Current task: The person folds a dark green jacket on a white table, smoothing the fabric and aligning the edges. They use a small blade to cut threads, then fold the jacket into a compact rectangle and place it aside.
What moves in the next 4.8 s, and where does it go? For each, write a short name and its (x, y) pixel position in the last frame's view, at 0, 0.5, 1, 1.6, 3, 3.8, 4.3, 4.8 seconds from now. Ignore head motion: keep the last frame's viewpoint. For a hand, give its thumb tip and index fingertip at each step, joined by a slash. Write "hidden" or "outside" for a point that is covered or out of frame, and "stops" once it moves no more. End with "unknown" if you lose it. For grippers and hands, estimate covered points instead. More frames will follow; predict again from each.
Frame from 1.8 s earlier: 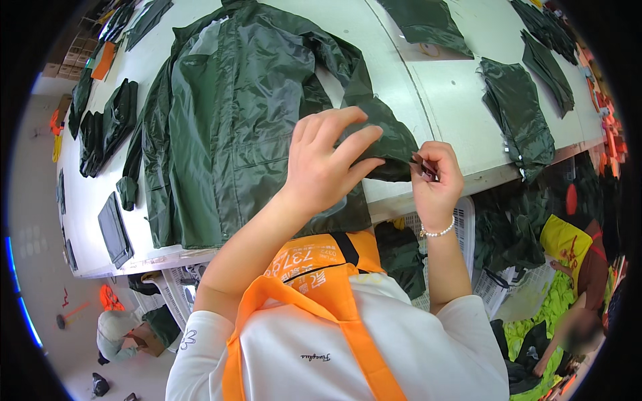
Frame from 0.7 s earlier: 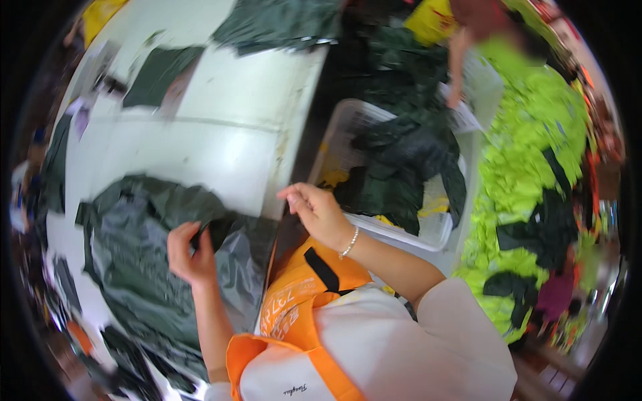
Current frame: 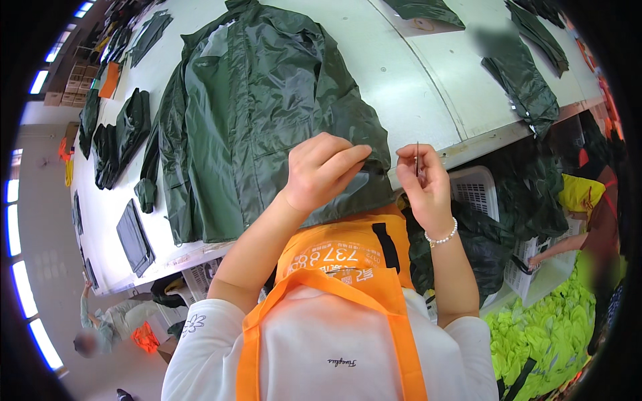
dark green jacket: (263, 120) (265, 123) (265, 117) (265, 118) (251, 146) (190, 163) (177, 166) (167, 170)
small thread snips: (418, 162) (404, 153) (394, 154) (404, 143) (484, 117) (204, 210) (194, 190) (201, 201)
left hand: (356, 159)/(360, 152) (363, 162)/(369, 155) (363, 154)/(364, 147) (358, 150)/(361, 142) (187, 206)/(170, 206) (153, 216)/(161, 216) (168, 215)/(174, 214) (152, 215)/(149, 212)
right hand: (396, 165)/(400, 155) (388, 151)/(386, 148) (391, 159)/(390, 154) (379, 149)/(383, 147) (468, 124)/(459, 106) (198, 218)/(198, 217) (184, 193)/(196, 193) (194, 201)/(196, 189)

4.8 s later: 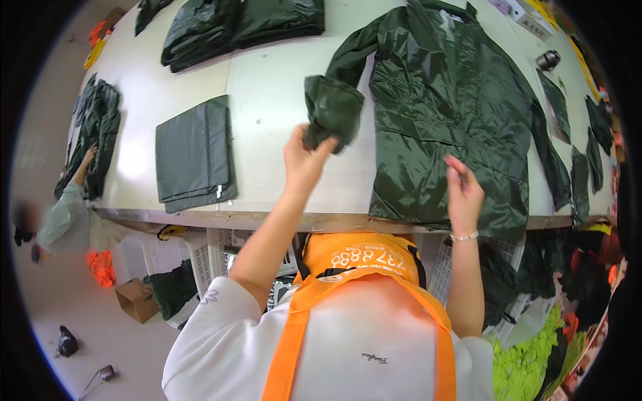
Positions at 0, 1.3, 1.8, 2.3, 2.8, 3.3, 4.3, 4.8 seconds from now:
dark green jacket: (449, 118) (447, 130) (440, 131) (440, 130) (441, 127) (444, 130) (455, 136) (444, 138)
small thread snips: (461, 176) (390, 155) (376, 154) (369, 154) (391, 145) (410, 134) (457, 131) (431, 196)
left hand: (334, 140)/(322, 132) (373, 170)/(373, 164) (350, 138)/(352, 139) (354, 140)/(354, 143) (344, 134)/(346, 140) (268, 312)/(269, 300) (394, 190)/(384, 163) (353, 153)/(344, 132)
right hand: (450, 170)/(450, 158) (384, 160)/(387, 153) (369, 162)/(379, 154) (365, 160)/(375, 155) (373, 154)/(381, 132) (393, 137)/(404, 132) (438, 129)/(443, 129) (397, 218)/(401, 181)

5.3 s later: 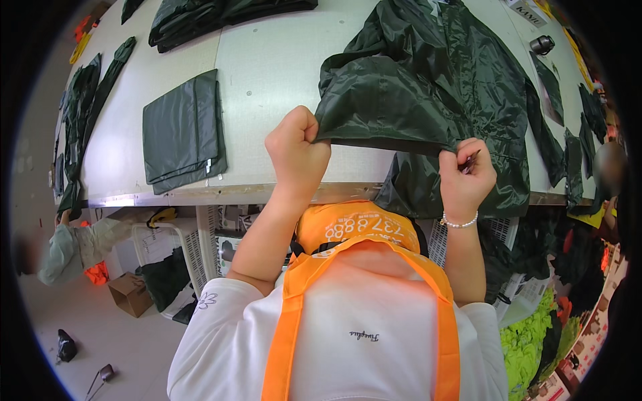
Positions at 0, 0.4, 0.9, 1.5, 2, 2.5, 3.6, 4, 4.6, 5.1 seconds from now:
dark green jacket: (449, 105) (446, 108) (451, 116) (436, 115) (468, 114) (442, 114) (464, 110) (450, 108) (460, 117) (468, 116)
small thread snips: (467, 163) (440, 187) (416, 166) (401, 168) (390, 169) (557, 135) hidden hidden hidden hidden
left hand: (317, 124)/(304, 138) (331, 145)/(319, 139) (354, 160)/(350, 159) (350, 167)/(346, 167) (306, 174)/(307, 168) (399, 227)/(398, 240) (395, 179)/(389, 172) (399, 182)/(395, 174) (437, 181)/(428, 175) (440, 165)/(440, 167)
right hand: (446, 150)/(460, 161) (428, 173)/(436, 176) (410, 175)/(414, 159) (387, 168)/(392, 155) (384, 173)/(386, 167) (556, 139)/(558, 134) (475, 177)/(484, 155) (462, 185)/(464, 176) (447, 196)/(455, 173) (446, 192)/(455, 175)

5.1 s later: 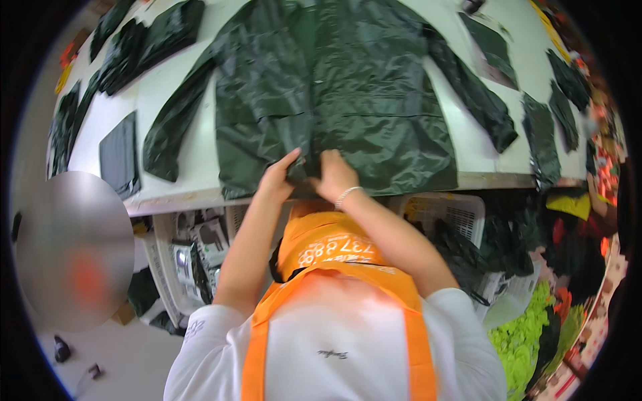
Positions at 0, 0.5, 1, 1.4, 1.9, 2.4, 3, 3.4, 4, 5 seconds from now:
dark green jacket: (326, 90) (343, 96) (344, 93) (337, 101) (335, 101) (332, 96) (334, 95) (336, 94) (331, 106) (328, 105)
left hand: (294, 151)/(300, 154) (302, 167)/(307, 167) (316, 146)/(324, 147) (333, 150)/(334, 148) (323, 151)/(334, 150) (322, 147)/(335, 147) (337, 142)/(342, 141) (337, 142)/(336, 150) (326, 170)/(323, 173) (337, 204)/(322, 217)
right hand: (312, 180)/(323, 160) (340, 173)/(348, 173) (335, 159)/(341, 161) (375, 156)/(384, 148) (361, 154)/(369, 141) (334, 138)/(342, 133) (341, 147)/(338, 149) (340, 151)/(338, 153) (340, 173)/(340, 174) (347, 182)/(343, 179)

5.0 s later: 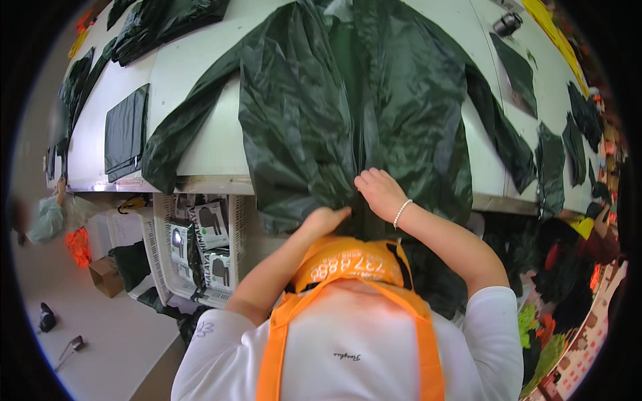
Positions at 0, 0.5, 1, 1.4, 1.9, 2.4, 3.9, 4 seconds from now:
dark green jacket: (356, 110) (346, 133) (347, 113) (338, 101) (332, 86) (341, 93) (339, 105) (340, 109)
left hand: (350, 210)/(333, 221) (350, 254)/(340, 267) (323, 72)/(314, 49) (274, 65)/(252, 62) (219, 51)/(212, 55) (343, 49)/(323, 56) (333, 120)/(320, 130) (336, 129)/(320, 138)
right hand: (365, 191)/(362, 188) (345, 49)/(342, 47) (351, 64)/(352, 61) (360, 94)/(363, 93) (353, 32)/(353, 30) (358, 51)/(361, 54) (343, 107)/(353, 102) (346, 120)/(355, 117)

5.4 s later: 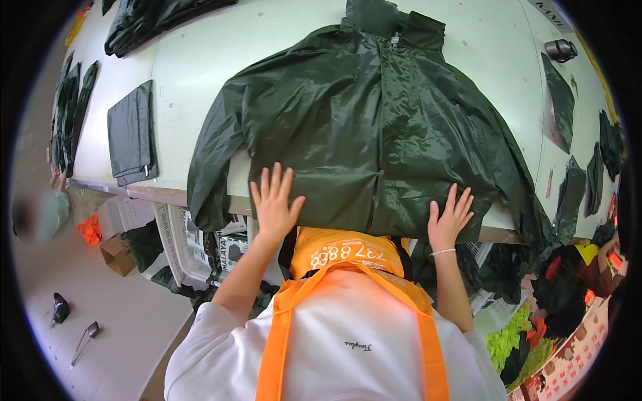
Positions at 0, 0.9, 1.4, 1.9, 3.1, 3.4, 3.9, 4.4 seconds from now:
dark green jacket: (376, 135) (375, 116) (374, 113) (391, 101) (400, 97) (372, 100) (353, 125) (414, 262)
left hand: (302, 195)/(291, 168) (375, 133)/(357, 134) (370, 126)/(363, 135) (368, 148)/(358, 150) (364, 199)/(363, 205) (268, 221)/(255, 225) (448, 129)/(428, 120) outside
right hand: (432, 199)/(451, 180) (382, 142)/(384, 139) (368, 140)/(377, 137) (399, 123)/(414, 121) (397, 198)/(391, 192) (499, 60)/(503, 55) (458, 165)/(439, 144) (462, 207)/(463, 195)

